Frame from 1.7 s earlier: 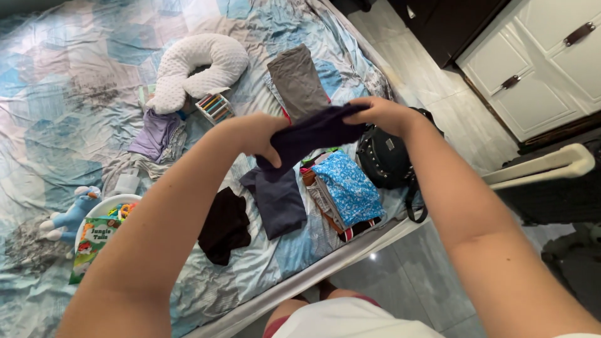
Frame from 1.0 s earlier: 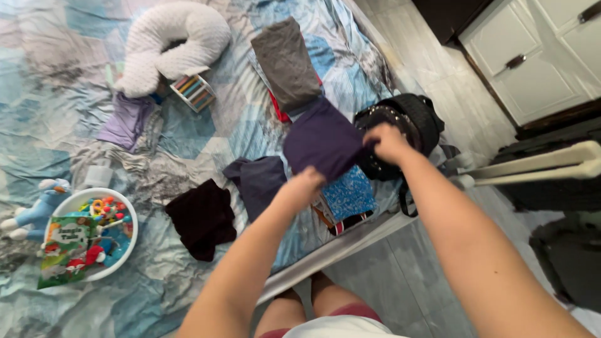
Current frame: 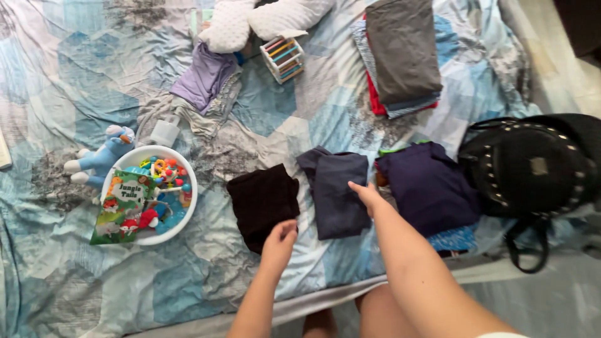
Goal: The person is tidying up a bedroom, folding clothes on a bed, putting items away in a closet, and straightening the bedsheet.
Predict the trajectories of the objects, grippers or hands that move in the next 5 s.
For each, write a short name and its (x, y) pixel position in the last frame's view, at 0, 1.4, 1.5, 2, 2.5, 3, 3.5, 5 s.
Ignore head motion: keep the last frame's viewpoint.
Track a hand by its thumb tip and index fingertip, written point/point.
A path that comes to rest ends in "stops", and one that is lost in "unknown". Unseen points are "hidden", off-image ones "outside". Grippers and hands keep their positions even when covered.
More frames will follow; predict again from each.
slate blue folded garment: (338, 192) (205, 183) (210, 183) (235, 192) (236, 183) (253, 184) (238, 209) (238, 209)
lavender garment: (204, 75) (204, 75) (204, 75) (204, 75) (204, 75) (216, 89) (280, 147) (468, 69)
pale grey and bright blue clothes: (211, 111) (211, 111) (211, 111) (211, 111) (211, 111) (218, 122) (306, 210) (332, 163)
left hand: (295, 230)/(295, 221) (248, 195)/(221, 178) (258, 202)/(244, 175) (256, 199)/(254, 169) (251, 186)/(250, 159) (253, 181)/(252, 156) (240, 174)/(251, 159) (301, 156)/(296, 137)
right hand: (349, 184)/(364, 183) (263, 186)/(274, 154) (261, 198)/(254, 170) (260, 165)/(268, 164) (214, 72)/(228, 81) (233, 90)/(225, 90) (330, 137)/(304, 127) (503, 34)/(489, 17)

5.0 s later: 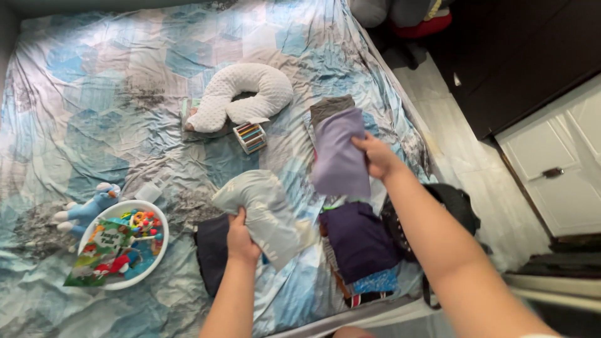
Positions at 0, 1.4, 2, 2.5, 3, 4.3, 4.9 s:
lavender garment: (340, 155) (321, 129) stops
pale grey and bright blue clothes: (265, 211) (343, 219) (311, 249) (299, 267) (346, 232) stops
left hand: (241, 206)/(240, 194) (346, 233)/(340, 202) (290, 236)/(307, 234) (251, 239)/(290, 244) (307, 237)/(297, 234) (202, 177)/(201, 173) (206, 131)/(199, 141)
right hand: (353, 138)/(348, 129) (328, 200)/(318, 198) (322, 210)/(331, 207) (312, 263)/(305, 254) (368, 242)/(379, 231) (221, 180)/(227, 160) (229, 181)/(232, 163)

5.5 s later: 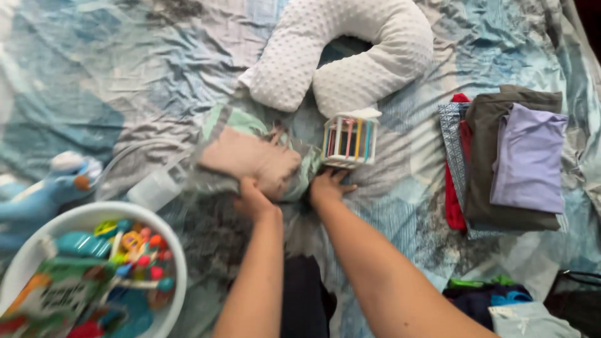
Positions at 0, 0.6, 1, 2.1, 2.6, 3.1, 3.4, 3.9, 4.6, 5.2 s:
beige-pink garment: (252, 160) (265, 216) (297, 261) hidden outside outside stops
green leaf-print garment: (249, 174) (261, 244) (351, 295) hidden hidden hidden hidden hidden hidden hidden
white toy cube with colorful bands: (349, 141) (360, 107) (146, 252) outside stops
left hand: (252, 177)/(247, 173) (281, 217)/(283, 212) (302, 259)/(316, 257) outside outside outside unknown
right hand: (315, 187)/(324, 165) (348, 146)/(352, 129) (161, 286)/(163, 239) outside outside outside outside outside unknown

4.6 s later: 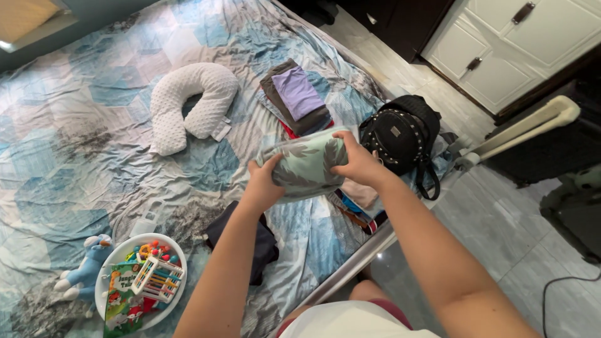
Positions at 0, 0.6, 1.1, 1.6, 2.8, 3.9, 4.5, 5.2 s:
slate blue folded garment: (252, 242) (252, 242) (252, 242) (252, 242) (252, 242) (254, 214) (417, 148) (597, 116)
green leaf-print garment: (305, 164) (333, 176) (366, 161) (359, 175) (365, 164) (359, 156) stops
left hand: (281, 190)/(282, 153) (304, 173)/(306, 154) (335, 172)/(325, 155) (348, 176)/(328, 198) (335, 172)/(311, 182) (244, 213)/(252, 214) (401, 136)/(412, 145) (597, 87)/(590, 110)
right hand: (331, 171)/(333, 134) (360, 193)/(365, 179) (391, 184)/(381, 164) (351, 171)/(353, 153) (350, 160)/(358, 140) (261, 200)/(257, 208) (453, 125)/(424, 131) outside

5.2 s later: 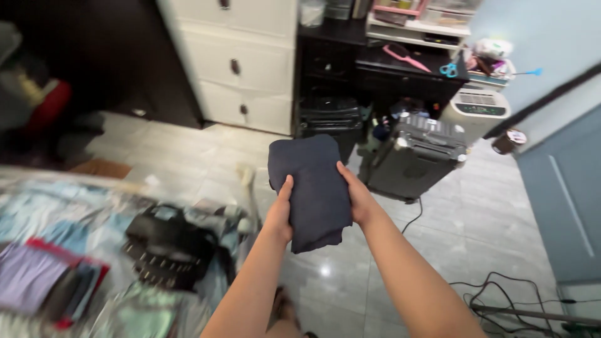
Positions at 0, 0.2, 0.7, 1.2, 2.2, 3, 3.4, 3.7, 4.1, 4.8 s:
slate blue folded garment: (312, 192) (315, 140) (319, 70) (301, 36) (162, 2) (78, 7) (74, 21) (88, 27) (93, 43) (82, 43)
black folded garment: hidden hidden hidden hidden (138, 36) (86, 40) (63, 43) (80, 42) (84, 58) (75, 60)
dark brown closet door: (141, 61) (141, 61) (141, 61) (141, 61) (141, 61) outside outside outside outside outside
left hand: (289, 176)/(307, 184) (294, 129)/(313, 142) (302, 67)/(316, 83) (285, 45)/(294, 55) (151, 23)/(158, 30) (76, 22)/(87, 32) (80, 32)/(90, 41) (95, 35)/(105, 43) (101, 50)/(109, 58) (88, 53)/(96, 62)
right hand: (340, 163)/(322, 169) (337, 127)/(324, 136) (334, 68)/(324, 78) (305, 34)/(296, 47) (160, 2)/(159, 4) outside (97, 2)/(111, 1) (119, 15)/(131, 12) (144, 42)/(149, 61) (133, 56)/(153, 56)

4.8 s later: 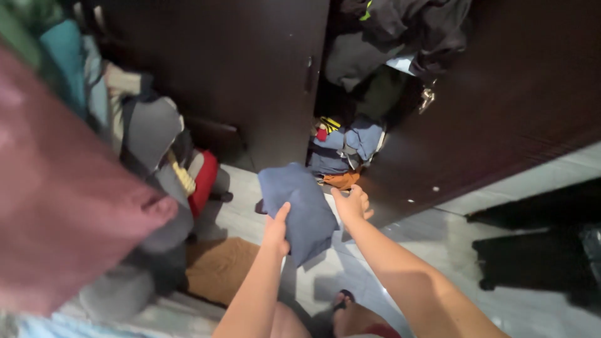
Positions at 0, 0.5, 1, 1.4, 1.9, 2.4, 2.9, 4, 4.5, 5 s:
slate blue folded garment: (299, 211) (290, 108) (310, 81) (333, 80) (345, 77) (337, 75) (338, 78) (324, 78) stops
dark brown closet door: (488, 113) (426, 106) stops
left hand: (287, 205)/(283, 201) (321, 148)/(325, 149) (338, 140)/(331, 123) (362, 130)/(368, 112) (369, 111)/(371, 102) (359, 134)/(362, 110) (363, 137)/(361, 113) (338, 141)/(340, 114) (362, 128)/(363, 104) (402, 270)/(440, 250)
right hand: (332, 190)/(354, 185) (344, 157)/(335, 162) (367, 138)/(361, 137) (383, 118)/(378, 124) (377, 105)/(385, 99) (374, 109)/(383, 107) (368, 125)/(389, 125) (360, 128)/(377, 126) (363, 120)/(381, 108) (428, 265)/(462, 274)

